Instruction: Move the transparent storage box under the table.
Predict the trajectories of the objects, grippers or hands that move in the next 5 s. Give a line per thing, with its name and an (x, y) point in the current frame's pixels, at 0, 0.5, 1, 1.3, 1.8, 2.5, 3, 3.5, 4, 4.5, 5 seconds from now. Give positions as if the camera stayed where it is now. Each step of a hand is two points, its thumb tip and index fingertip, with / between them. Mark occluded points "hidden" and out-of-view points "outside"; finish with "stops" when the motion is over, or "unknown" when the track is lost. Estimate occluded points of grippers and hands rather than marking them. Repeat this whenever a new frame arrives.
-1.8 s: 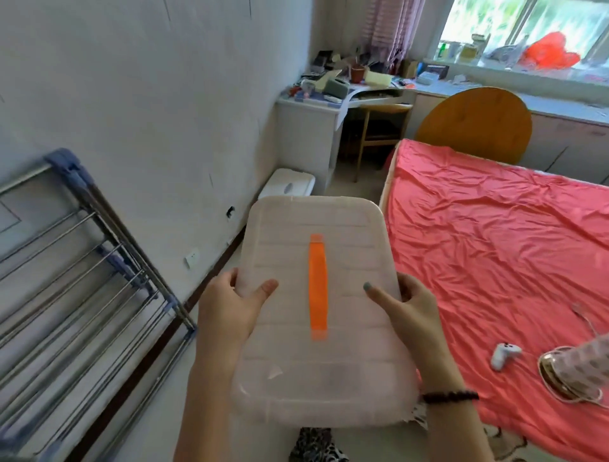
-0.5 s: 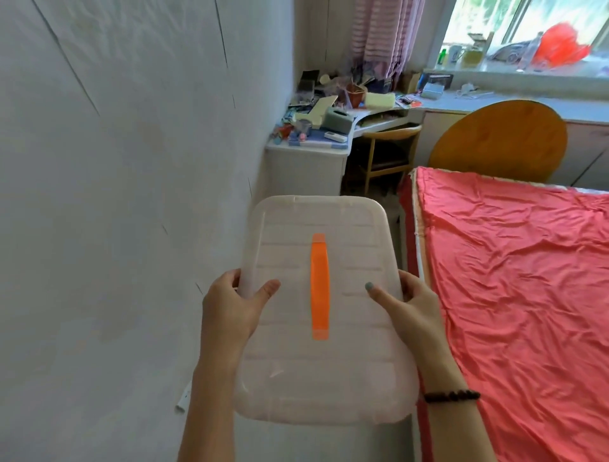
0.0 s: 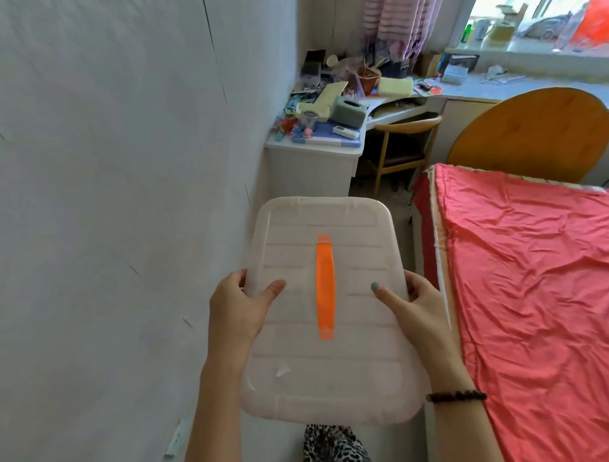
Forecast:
transparent storage box with orange handle: (326, 295) (339, 161) (307, 105) (291, 95) (287, 102) (292, 152) (294, 178) (293, 193) (291, 199) stops
left hand: (283, 277)/(261, 275) (295, 189)/(277, 189) (286, 143)/(272, 145) (275, 141)/(265, 140) (275, 154)/(264, 155) (282, 189)/(271, 193) (285, 210)/(277, 212) (284, 222)/(274, 223) (282, 226)/(273, 227) stops
right hand: (372, 285)/(385, 271) (362, 185)/(370, 178) (334, 143)/(343, 136) (318, 144)/(323, 135) (313, 151)/(317, 140) (314, 191)/(316, 191) (314, 211)/(317, 212) (311, 223)/(316, 224) (309, 228)/(315, 230) stops

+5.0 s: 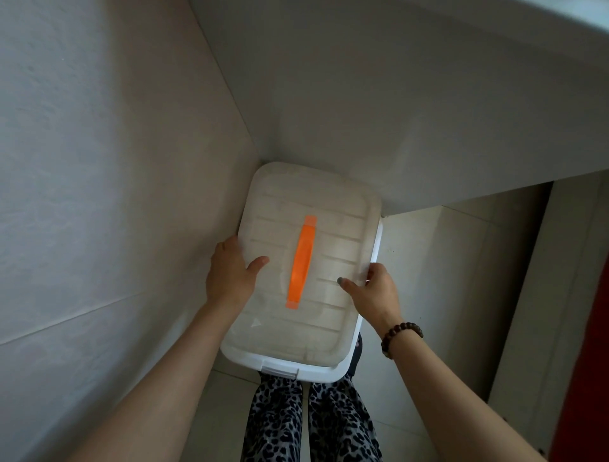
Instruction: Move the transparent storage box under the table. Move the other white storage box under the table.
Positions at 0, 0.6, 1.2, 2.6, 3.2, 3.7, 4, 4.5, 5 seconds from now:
transparent storage box with orange handle: (302, 264) (315, 293) (315, 293) (315, 293) (315, 293) hidden hidden hidden hidden
left hand: (266, 254)/(240, 244) (279, 290)/(256, 263) outside/(249, 359) unknown
right hand: (340, 276)/(358, 275) (356, 293)/(366, 265) outside/(552, 382) unknown

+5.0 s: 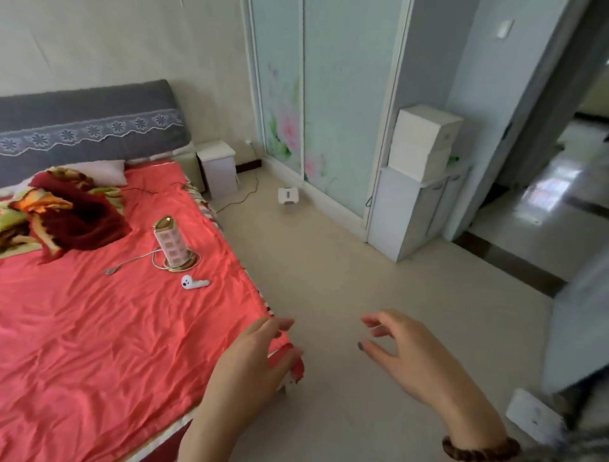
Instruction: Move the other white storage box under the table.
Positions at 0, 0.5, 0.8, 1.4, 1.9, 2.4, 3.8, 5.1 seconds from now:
left hand: (301, 347)/(297, 320) (394, 265)/(393, 249) (400, 199)/(400, 189) (367, 165)/(365, 158) (352, 135)/(347, 129) (341, 121)/(336, 117) (301, 96)/(298, 93) (269, 110)/(268, 110)
right hand: (359, 341)/(357, 318) (433, 277)/(434, 264) (435, 212)/(437, 203) (396, 170)/(396, 163) (371, 134)/(369, 130) (357, 119)/(354, 117) (315, 96)/(314, 95) (284, 111)/(284, 111)

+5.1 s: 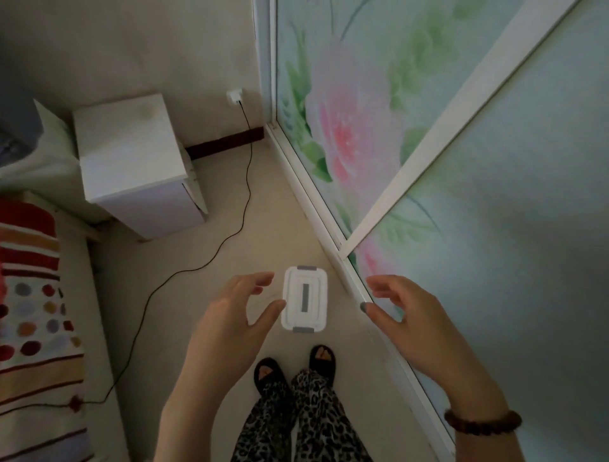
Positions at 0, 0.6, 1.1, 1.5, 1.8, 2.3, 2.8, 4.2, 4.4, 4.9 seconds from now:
small white storage box with gray handle and latches: (304, 298) (304, 298) (304, 298) (304, 298) (304, 298) (304, 298) (304, 298) (308, 285) (309, 281) (318, 273)
left hand: (282, 302)/(276, 274) (286, 277)/(283, 262) (292, 276)/(289, 266) (295, 278)/(289, 269) (296, 283)/(288, 276) (294, 293)/(284, 287) (293, 301)/(281, 295) (298, 289)/(278, 289) (298, 287)/(275, 286) (304, 279)/(276, 276)
right hand: (364, 305)/(364, 279) (332, 284)/(337, 269) (327, 280)/(331, 270) (332, 281)/(337, 272) (332, 282)/(340, 275) (326, 291)/(336, 285) (324, 297)/(333, 292) (323, 285)/(330, 284) (325, 281)/(331, 281) (340, 275)/(345, 274)

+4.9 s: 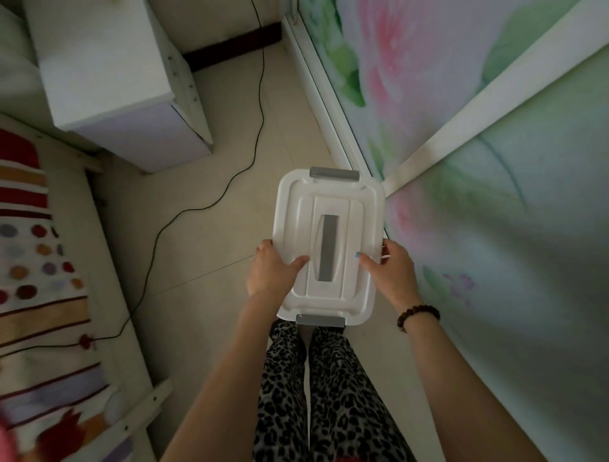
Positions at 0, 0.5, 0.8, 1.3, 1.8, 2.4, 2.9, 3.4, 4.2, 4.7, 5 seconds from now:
small white storage box with gray handle and latches: (328, 248) (338, 224) (355, 195) (410, 50) hidden hidden hidden hidden hidden hidden hidden
left hand: (307, 255)/(274, 246) (306, 237)/(262, 223) (308, 204)/(250, 181) unknown
right hand: (357, 253)/(365, 249) (385, 231)/(398, 217) (434, 200)/(452, 177) unknown

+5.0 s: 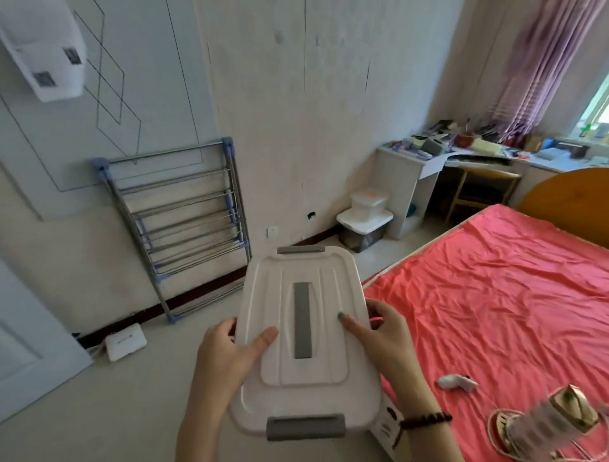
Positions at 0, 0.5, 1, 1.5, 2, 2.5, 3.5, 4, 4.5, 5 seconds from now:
small white storage box with gray handle and latches: (303, 326) (297, 256) (267, 204) (260, 187) (291, 153) (328, 149) (360, 136) (377, 138) (381, 149) (379, 168)
left hand: (278, 331)/(256, 325) (278, 256)/(262, 256) (251, 199)/(241, 203) (248, 184)/(239, 188) (281, 149)/(273, 153) (320, 144)/(315, 146) (355, 131)/(351, 135) (371, 134)/(367, 136) (376, 146)/(372, 147) (374, 164)/(368, 167)
right hand: (341, 316)/(350, 301) (324, 246)/(332, 239) (287, 200)/(296, 197) (277, 183)/(286, 181) (304, 149)/(313, 149) (340, 148)/(348, 149) (369, 136)/(374, 136) (385, 139)/(389, 141) (389, 150)/(392, 152) (385, 169)/(388, 171)

